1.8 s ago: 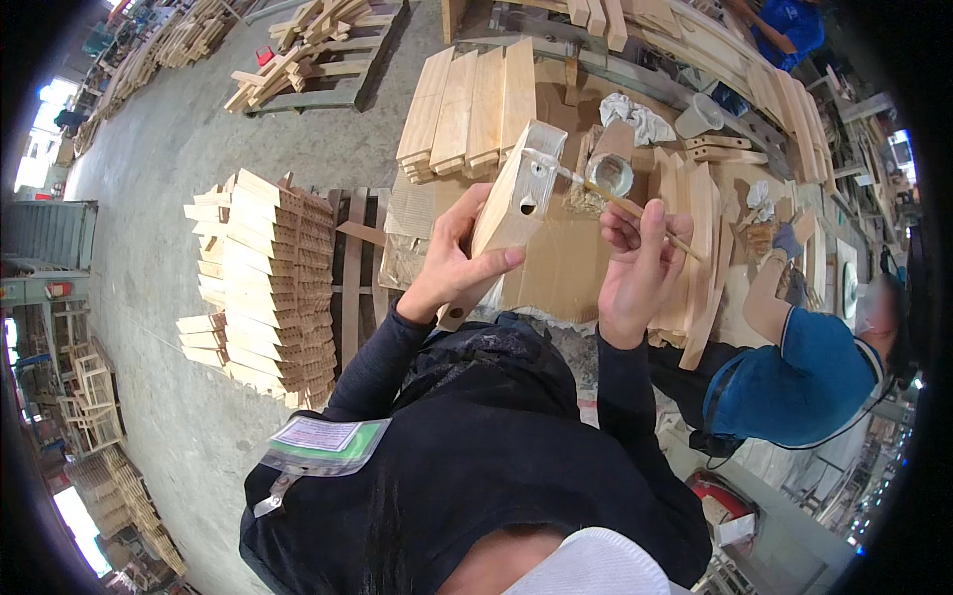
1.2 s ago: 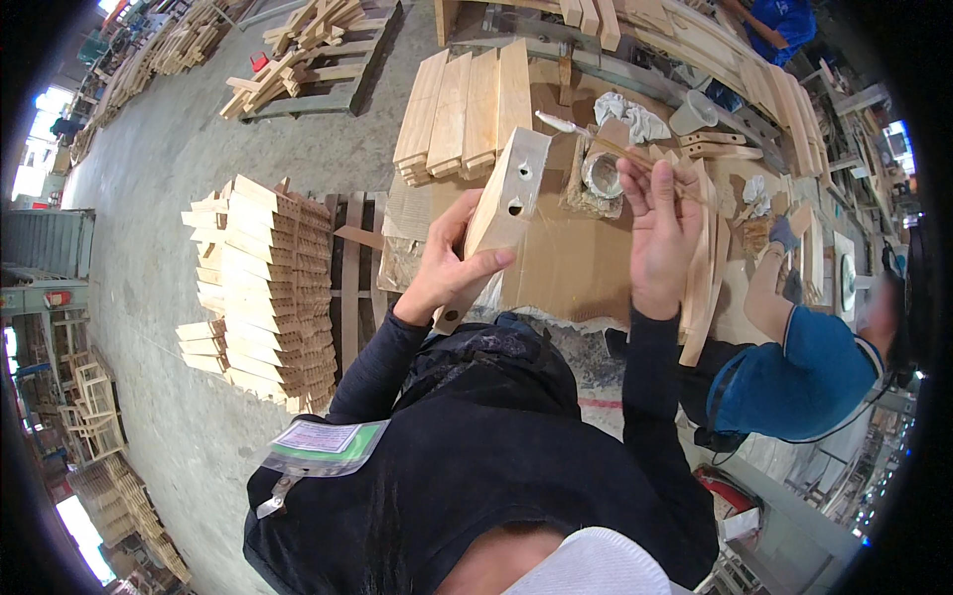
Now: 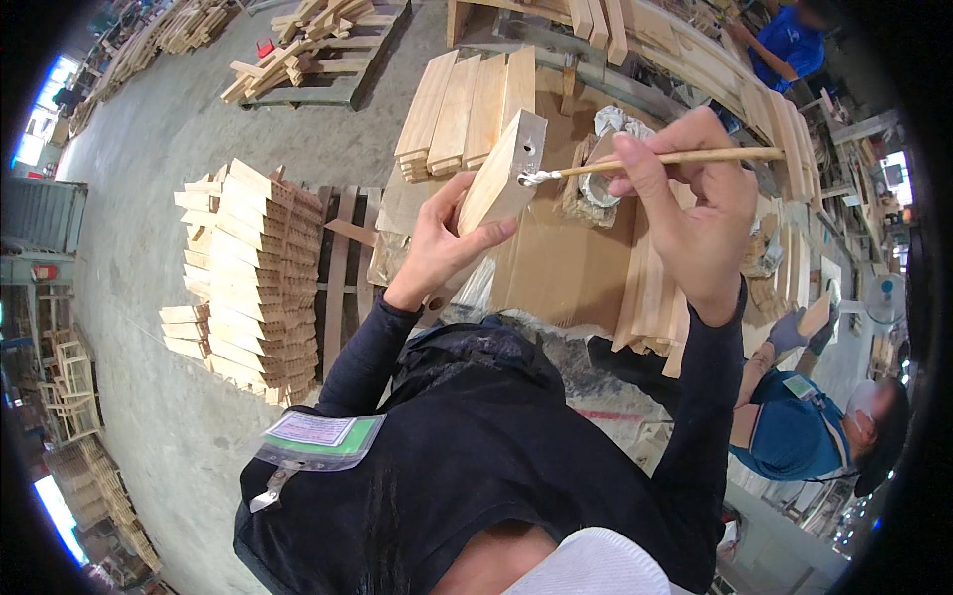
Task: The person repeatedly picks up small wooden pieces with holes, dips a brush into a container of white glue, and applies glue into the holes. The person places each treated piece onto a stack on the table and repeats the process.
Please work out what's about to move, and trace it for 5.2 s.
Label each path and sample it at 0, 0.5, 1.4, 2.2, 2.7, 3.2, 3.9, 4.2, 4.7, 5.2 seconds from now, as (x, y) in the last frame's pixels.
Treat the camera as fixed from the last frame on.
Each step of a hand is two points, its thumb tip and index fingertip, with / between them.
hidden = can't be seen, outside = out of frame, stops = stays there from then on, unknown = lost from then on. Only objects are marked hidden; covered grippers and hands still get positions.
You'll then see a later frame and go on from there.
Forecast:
thin wooden-handled glue brush: (652, 159) (636, 123) (657, 164) (535, 183) (571, 194) (652, 237) (667, 241) (664, 241) (678, 269) (678, 266)
angled wooden piece with holes: (488, 205) (493, 196) (486, 171) (471, 168) (432, 174) (405, 195) outside outside outside outside
angled wooden piece with holes: hidden hidden hidden hidden hidden hidden (651, 229) (651, 229) (651, 229) (682, 210)
left hand: (516, 228)/(498, 182) (516, 226)/(502, 178) (507, 209)/(492, 155) (496, 210)/(478, 143) (449, 180)/(456, 139) (413, 184)/(434, 182) outside outside (426, 91)/(437, 79) (448, 228)/(455, 205)
right hand: (626, 143)/(640, 154) (602, 110)/(619, 127) (638, 143)/(665, 160) (536, 230)/(551, 236) (565, 231)/(577, 237) (648, 247)/(652, 242) (668, 234)/(654, 232) (664, 239)/(653, 234) (657, 265)/(678, 251) (665, 249)/(686, 251)

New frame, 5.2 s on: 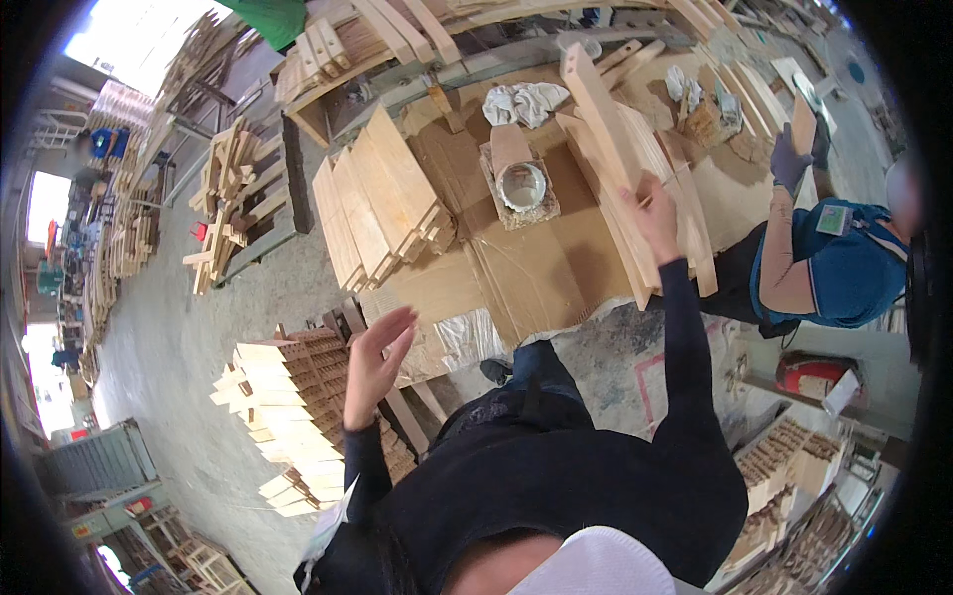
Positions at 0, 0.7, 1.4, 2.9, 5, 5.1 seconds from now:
thin wooden-handled glue brush: (643, 196) (560, 207) (569, 193) (518, 185) stops
angled wooden piece with holes: (610, 141) (374, 287) (399, 271) (434, 280) (449, 290) (449, 290)
left hand: (411, 334)/(405, 307) (378, 313)/(402, 275) (411, 292)/(424, 266) (442, 305)/(451, 281) (463, 334)/(462, 297) (462, 334)/(462, 298)
right hand: (620, 192)/(641, 175) (566, 203)/(554, 198) (562, 189)/(559, 192) (554, 174)/(546, 181) (554, 179)/(557, 191) (554, 174)/(556, 185)

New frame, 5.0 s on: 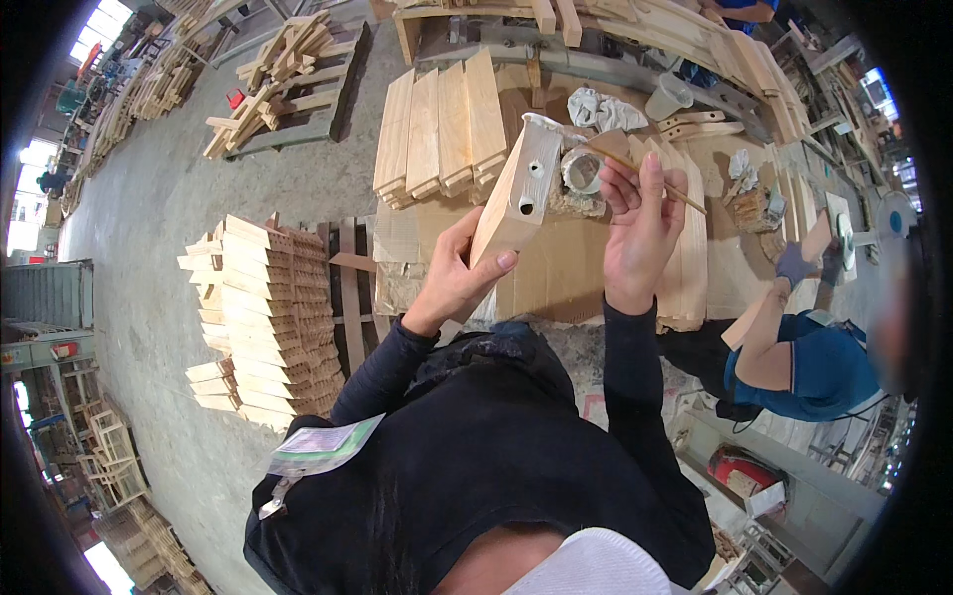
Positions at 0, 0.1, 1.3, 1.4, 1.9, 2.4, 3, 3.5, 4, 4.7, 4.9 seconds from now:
thin wooden-handled glue brush: (618, 161) (618, 157) (625, 116) (636, 116) (616, 89) (602, 196) (484, 216) (509, 233) (571, 163) (596, 14) outside
angled wooden piece with holes: (505, 216) (505, 215) (482, 189) (479, 190) (479, 191) (461, 183) (442, 176) (411, 180) (463, 84) outside outside
long pale wooden piece: (567, 19) (567, 19) (567, 19) (567, 19) (567, 19) (567, 19) (567, 19) (567, 19) (567, 19) (567, 19) outside
left hand: (513, 253)/(513, 228) (513, 254)/(513, 229) (512, 219)/(502, 193) (509, 218)/(497, 193) (510, 223)/(500, 196) (496, 212)/(481, 179) (480, 208)/(460, 179) (417, 159)/(429, 163) (394, 15)/(444, 34) (421, 104)/(448, 109) (389, 149)/(414, 151)
right hand: (655, 160)/(649, 173) (656, 157)/(649, 168) (584, 111)/(605, 117) (608, 104)/(622, 108) (576, 86)/(595, 91) (600, 194)/(627, 197) (476, 239)/(500, 251) (506, 250)/(517, 253) (533, 191)/(546, 153) (566, 6)/(583, 4) (534, 3)/outside

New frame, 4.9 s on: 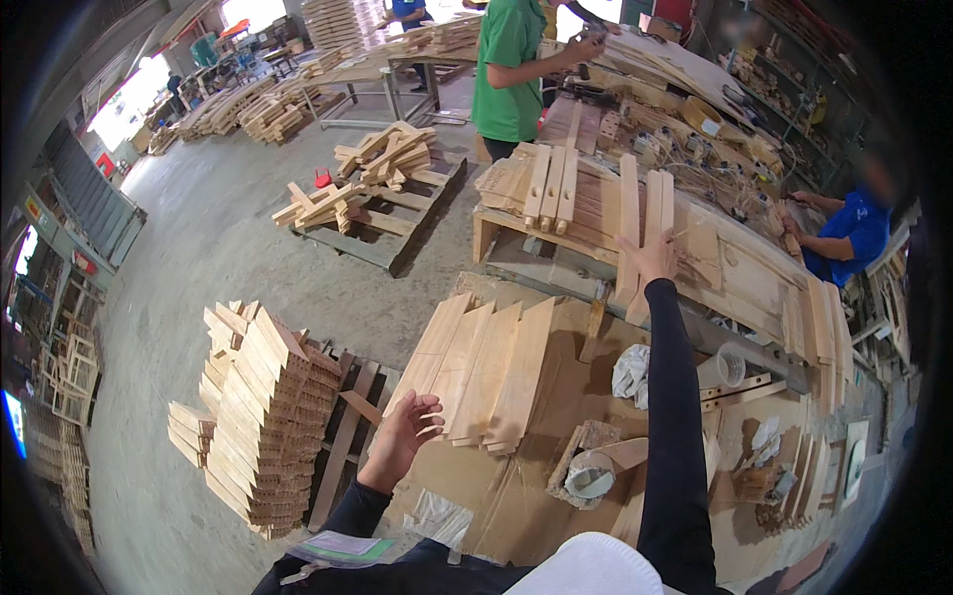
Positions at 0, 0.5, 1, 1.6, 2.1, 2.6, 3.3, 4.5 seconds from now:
thin wooden-handled glue brush: (666, 241) hidden hidden (689, 490) (625, 517) (630, 521) (590, 526) (559, 524)
angled wooden piece with holes: (666, 231) (663, 222) (623, 221) (622, 245) stops
angled wooden piece with holes: (523, 372) (523, 372) (523, 372) (523, 372) (520, 378) (639, 429) (610, 439) (606, 442)
long pale wooden piece: (651, 238) (634, 223) (605, 222) (609, 238) stops
long pale wooden piece: (628, 226) (634, 219) (598, 214) (595, 230) stops
left hand: (409, 394)/(434, 402) (369, 424)/(394, 426) (363, 443)/(384, 444) (456, 438)/(447, 416) (517, 367)/(522, 370) (620, 425)/(620, 418) (595, 448)/(603, 412) (593, 446)/(603, 412)
right hand: (623, 242)/(675, 228) (631, 222)/(660, 222) (595, 209)/(643, 207) (713, 498)/(701, 459) (629, 515)/(624, 512) (638, 526)/(632, 520) (587, 519)/(590, 515) (565, 513)/(560, 508)

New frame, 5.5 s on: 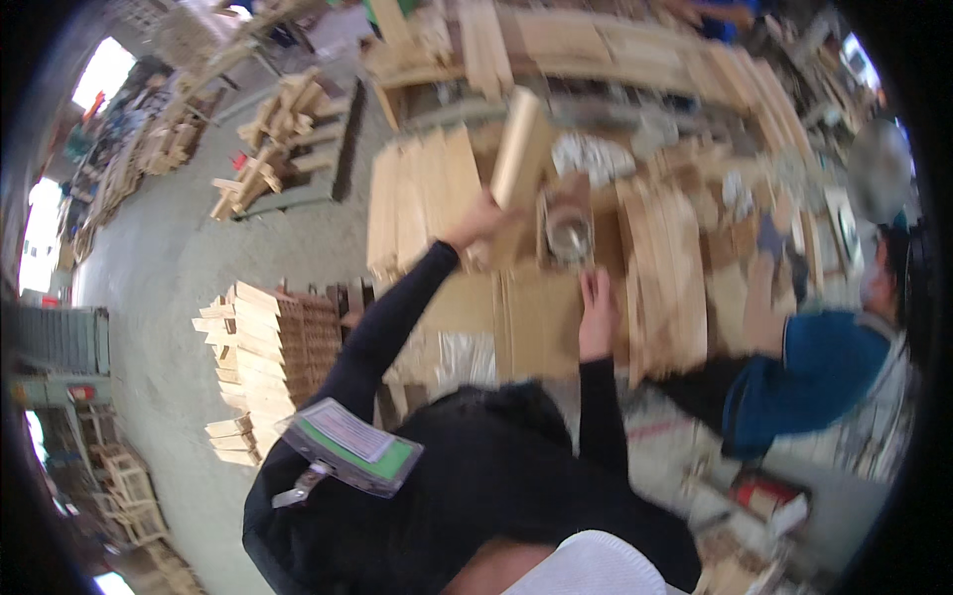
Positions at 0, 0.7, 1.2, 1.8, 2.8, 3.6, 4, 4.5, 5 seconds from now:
thin wooden-handled glue brush: (587, 268) (604, 262) (589, 263) (608, 262) (599, 251) (525, 259) (522, 311) (517, 301) (512, 250)
angled wooden piece with holes: (509, 171) (409, 278) (428, 292) (411, 301) (421, 347) stops
left hand: (519, 212)/(510, 206) (421, 298)/(428, 269) (440, 313)/(449, 283) (405, 287)/(438, 287) (446, 335)/(446, 299) (454, 352)/(449, 297) stops
right hand: (605, 280)/(596, 276) (595, 253)/(589, 256) (599, 267)/(592, 262) (613, 263)/(607, 260) (615, 256)/(609, 254) (537, 259)/(541, 254) (536, 303)/(544, 306) (535, 288)/(540, 299) (534, 240)/(536, 250)

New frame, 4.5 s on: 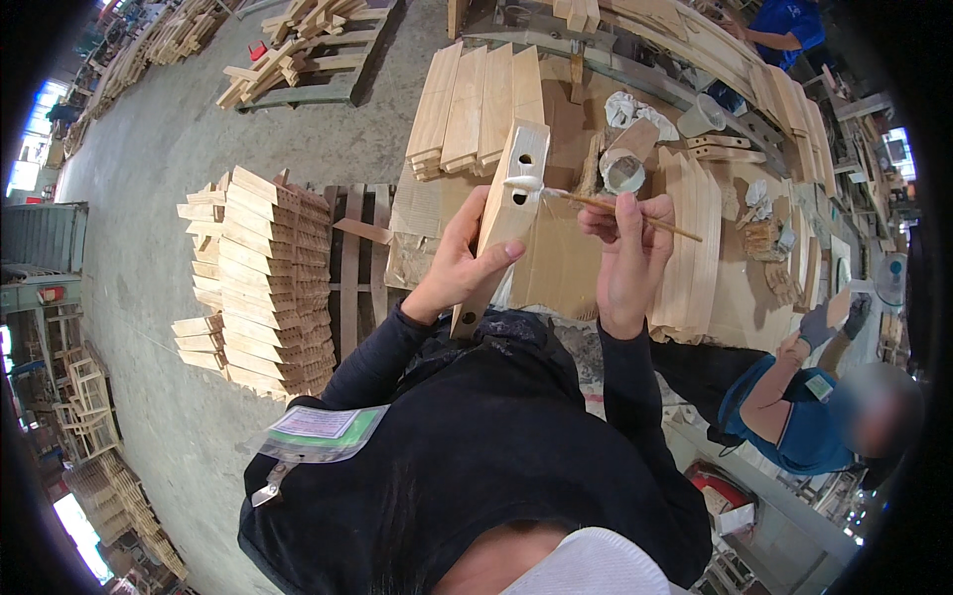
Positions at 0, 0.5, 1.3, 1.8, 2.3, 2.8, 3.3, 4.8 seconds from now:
thin wooden-handled glue brush: (606, 207) (614, 157) (638, 165) (638, 137) (635, 129) (657, 128) (585, 206) (626, 183)
angled wooden piece with holes: (502, 226) (504, 226) (505, 222) (507, 221) (512, 225) (508, 224) (500, 200) (503, 202)
left hand: (520, 244)/(517, 197) (524, 248)/(520, 199) (532, 238)/(519, 198) (536, 235)/(522, 197) (540, 243)/(524, 200) (538, 245)/(520, 199) (530, 216)/(502, 172) (528, 234)/(513, 168)
right hand: (630, 198)/(628, 211) (642, 152)/(635, 164) (586, 166)/(604, 165) (580, 150)/(604, 150) (580, 136)/(602, 142) (605, 122)/(620, 142) (587, 212)/(611, 216) (653, 179)/(662, 190)

